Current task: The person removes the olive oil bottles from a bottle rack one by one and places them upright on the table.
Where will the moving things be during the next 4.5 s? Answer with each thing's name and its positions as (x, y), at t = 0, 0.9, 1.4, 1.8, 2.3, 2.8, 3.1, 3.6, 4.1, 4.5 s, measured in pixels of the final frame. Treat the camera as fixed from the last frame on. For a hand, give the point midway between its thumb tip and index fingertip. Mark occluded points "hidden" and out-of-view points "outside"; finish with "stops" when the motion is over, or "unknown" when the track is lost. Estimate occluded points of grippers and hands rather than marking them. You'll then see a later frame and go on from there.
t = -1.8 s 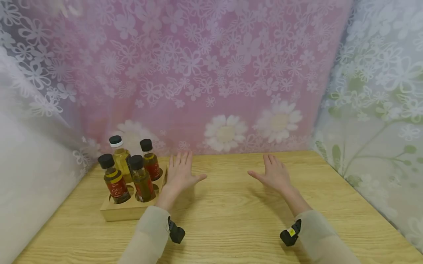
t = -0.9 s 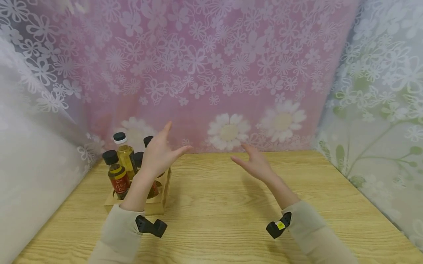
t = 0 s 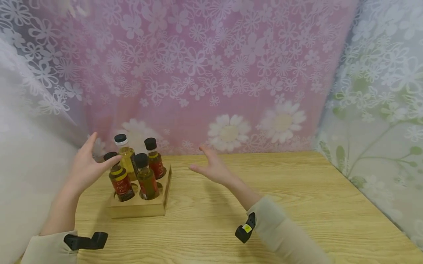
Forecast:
wooden bottle rack: (140, 197) (140, 197) (139, 198) (139, 198) (140, 198) (145, 199) (151, 197) (165, 196) (180, 195) (189, 195)
red-label olive oil bottle: (147, 179) (147, 179) (147, 179) (147, 179) (151, 177) (155, 179) (160, 178) (174, 176) (189, 176) (199, 176)
red-label olive oil bottle: (155, 160) (155, 160) (155, 160) (155, 160) (157, 160) (161, 160) (167, 160) (180, 158) (195, 157) (204, 155)
red-label olive oil bottle: (120, 179) (120, 179) (120, 179) (120, 179) (122, 178) (127, 179) (133, 178) (147, 176) (163, 176) (172, 175)
pale olive oil bottle with white-rimmed cap: (127, 158) (127, 158) (127, 158) (127, 158) (128, 158) (133, 158) (139, 157) (153, 156) (168, 155) (177, 154)
left hand: (113, 143) (122, 190) unknown
right hand: (199, 155) (170, 186) (167, 191) (167, 189) unknown

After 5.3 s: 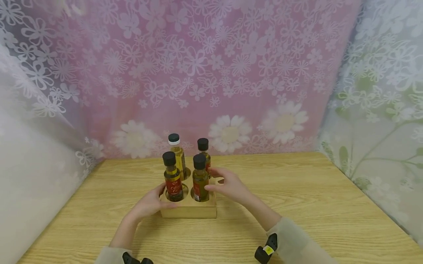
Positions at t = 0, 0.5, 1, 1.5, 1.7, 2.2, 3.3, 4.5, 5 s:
red-label olive oil bottle: (200, 180) (200, 180) (201, 178) (208, 168) (219, 160) (253, 152) (283, 158) stops
right hand: (211, 176) (204, 176) (204, 176) (212, 161) (223, 154) (258, 146) (287, 150) (290, 150) (266, 148)

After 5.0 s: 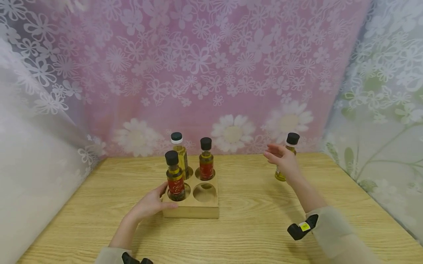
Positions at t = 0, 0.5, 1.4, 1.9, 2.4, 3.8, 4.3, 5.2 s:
red-label olive oil bottle: (206, 161) (206, 161) (206, 161) (206, 161) (206, 160) (230, 151) (247, 154) (258, 159)
right hand: (270, 148) (247, 148) (216, 154) (211, 155) (208, 155) (234, 141) (251, 143) (262, 150)

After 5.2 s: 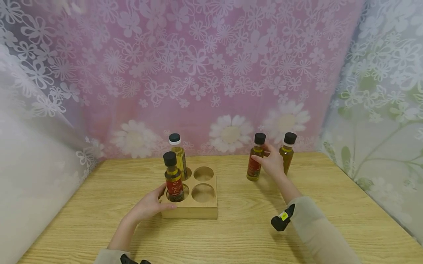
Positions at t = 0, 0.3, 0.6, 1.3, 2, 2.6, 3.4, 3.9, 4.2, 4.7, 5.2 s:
right hand: (260, 150) (260, 150) (260, 149) (265, 153) (247, 154) (215, 158) (185, 166) (177, 171) (175, 171) (176, 171) (183, 164)

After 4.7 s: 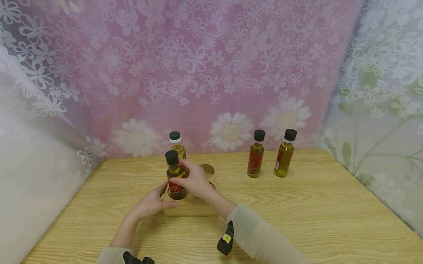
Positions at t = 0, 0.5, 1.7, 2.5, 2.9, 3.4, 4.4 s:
red-label olive oil bottle: (175, 177) (181, 173) (224, 157) (269, 160) (286, 167) (298, 170) (302, 172)
right hand: (176, 170) (183, 162) (229, 145) (275, 146) (292, 153) (306, 159) (308, 161)

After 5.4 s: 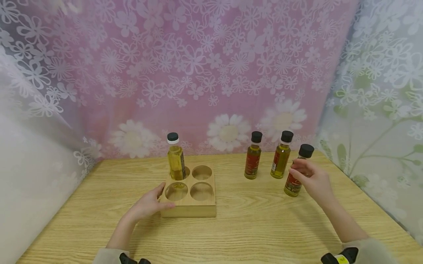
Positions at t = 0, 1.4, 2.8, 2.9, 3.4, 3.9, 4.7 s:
pale olive oil bottle with white-rimmed cap: (176, 158) (176, 158) (176, 158) (176, 158) (177, 159) (178, 157) (197, 148)
right hand: (294, 165) (214, 160) (178, 152) (177, 152) (178, 152) (182, 149) (200, 137)

